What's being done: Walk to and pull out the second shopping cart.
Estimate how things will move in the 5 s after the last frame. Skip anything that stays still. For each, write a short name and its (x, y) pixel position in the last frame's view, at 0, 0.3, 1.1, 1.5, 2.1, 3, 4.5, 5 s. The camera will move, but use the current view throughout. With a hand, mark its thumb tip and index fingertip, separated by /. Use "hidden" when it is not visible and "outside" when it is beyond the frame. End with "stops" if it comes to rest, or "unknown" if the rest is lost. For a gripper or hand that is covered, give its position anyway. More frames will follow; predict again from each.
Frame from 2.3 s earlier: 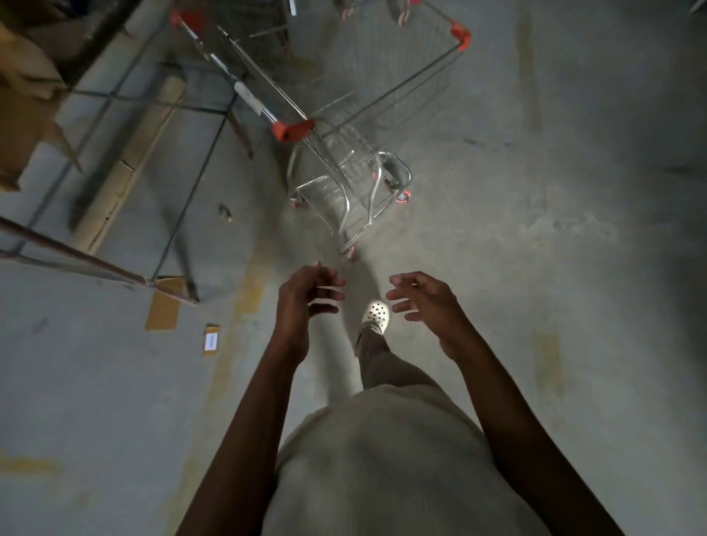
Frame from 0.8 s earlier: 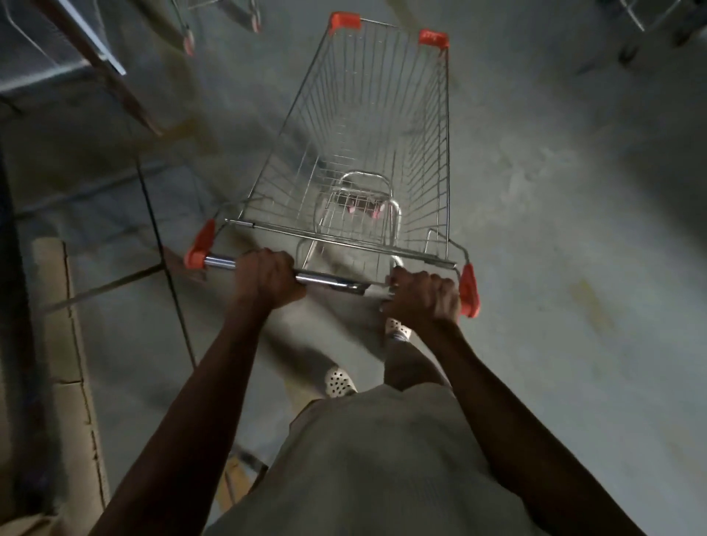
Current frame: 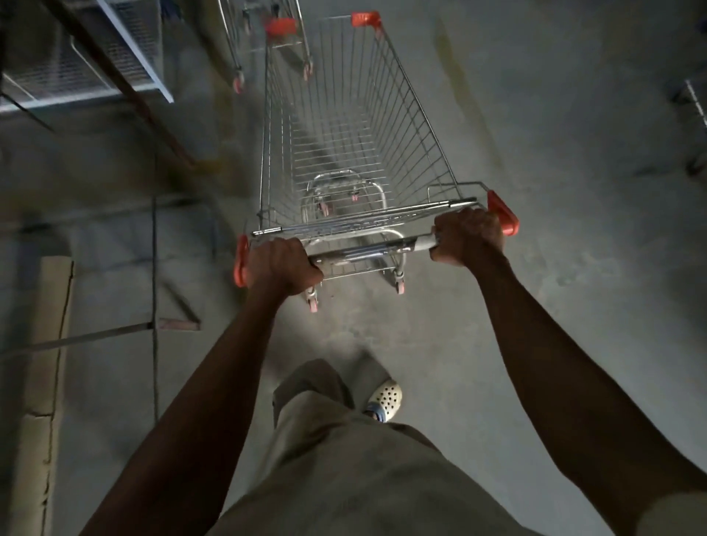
metal shopping cart with red corners: (345, 155) (326, 57) outside outside outside outside outside outside
left hand: (314, 262)/(291, 259) (287, 159)/(266, 163) unknown
right hand: (434, 250)/(441, 238) (401, 161)/(408, 153) (349, 13)/(362, 26) outside outside outside outside outside

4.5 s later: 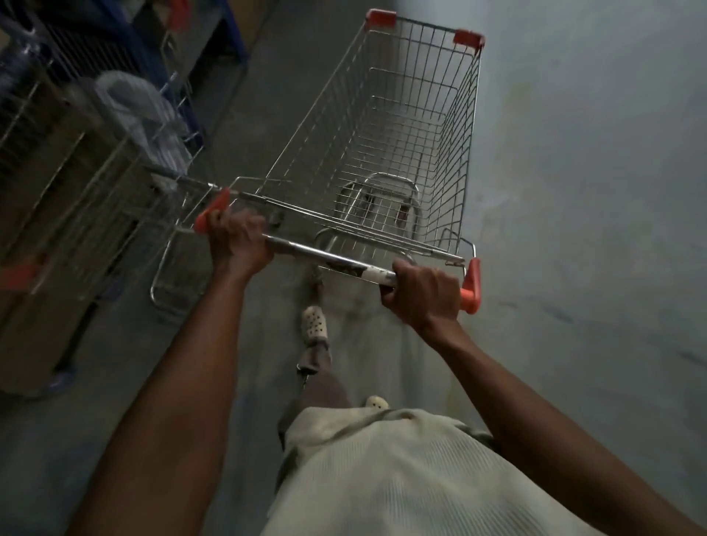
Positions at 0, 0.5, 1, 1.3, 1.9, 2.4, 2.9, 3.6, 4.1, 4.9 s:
metal shopping cart with red corners: (381, 160) outside outside outside outside outside outside outside outside outside
left hand: (264, 240)/(259, 236) (303, 73)/(285, 71) outside outside outside outside outside outside outside outside
right hand: (395, 285)/(404, 286) (360, 80)/(391, 103) outside outside outside outside outside outside outside outside

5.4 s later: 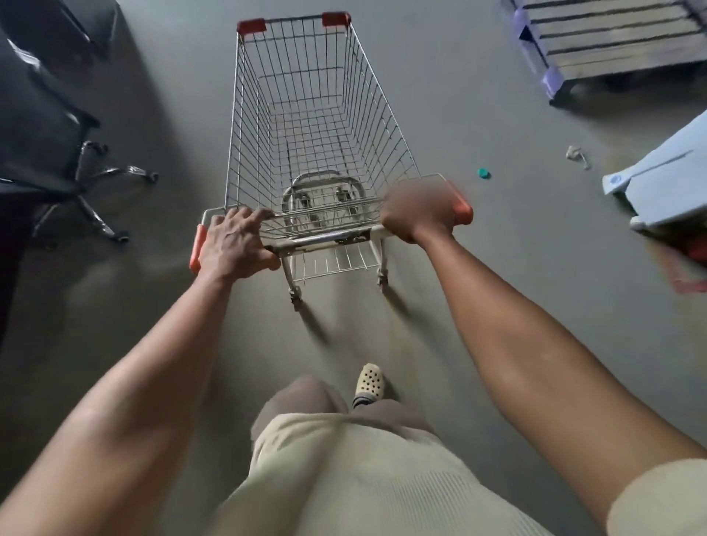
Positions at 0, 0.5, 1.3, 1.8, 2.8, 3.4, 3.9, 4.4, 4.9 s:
metal shopping cart with red corners: (313, 146) (300, 51) outside outside outside outside outside outside outside
left hand: (279, 262)/(273, 218) (261, 77)/(258, 51) outside outside outside outside outside outside outside
right hand: (385, 209)/(384, 196) (350, 42)/(352, 46) outside outside outside outside outside outside outside

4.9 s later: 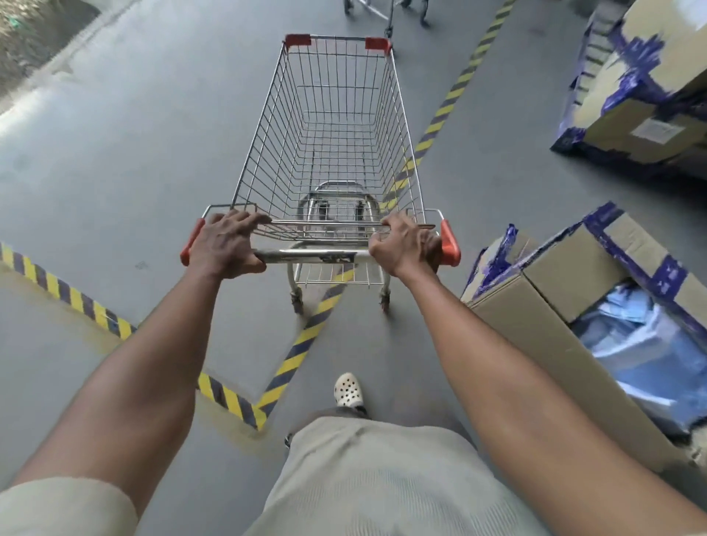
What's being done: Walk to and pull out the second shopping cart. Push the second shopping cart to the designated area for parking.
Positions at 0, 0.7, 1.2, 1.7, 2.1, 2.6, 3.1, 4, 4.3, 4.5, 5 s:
metal shopping cart with red corners: (334, 158) (349, 50) outside outside outside outside outside hidden hidden hidden hidden
left hand: (263, 266)/(268, 226) (313, 59)/(315, 35) outside outside outside (377, 5)/(352, 12) (394, 60)/(379, 80) (307, 176)/(304, 184) (302, 255)/(301, 266) (270, 363)/(270, 372) outside
right hand: (375, 235)/(382, 227) (397, 36)/(400, 42) outside outside outside outside (390, 42)/(367, 40) (285, 175)/(263, 187) (282, 256)/(267, 272) (248, 355)/(234, 372) outside

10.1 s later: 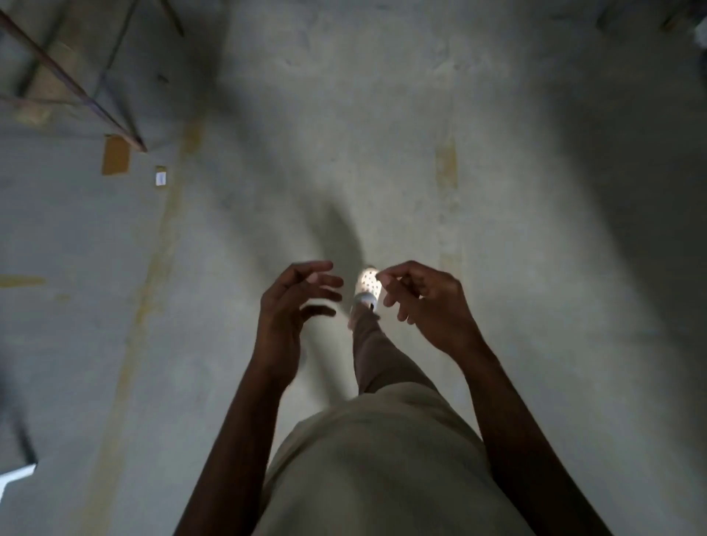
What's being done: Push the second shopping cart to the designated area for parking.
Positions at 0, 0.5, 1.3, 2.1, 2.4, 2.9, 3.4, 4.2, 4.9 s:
left hand: (314, 283)/(330, 272) outside outside outside outside outside outside outside outside
right hand: (387, 282)/(382, 284) outside outside outside outside outside outside outside outside

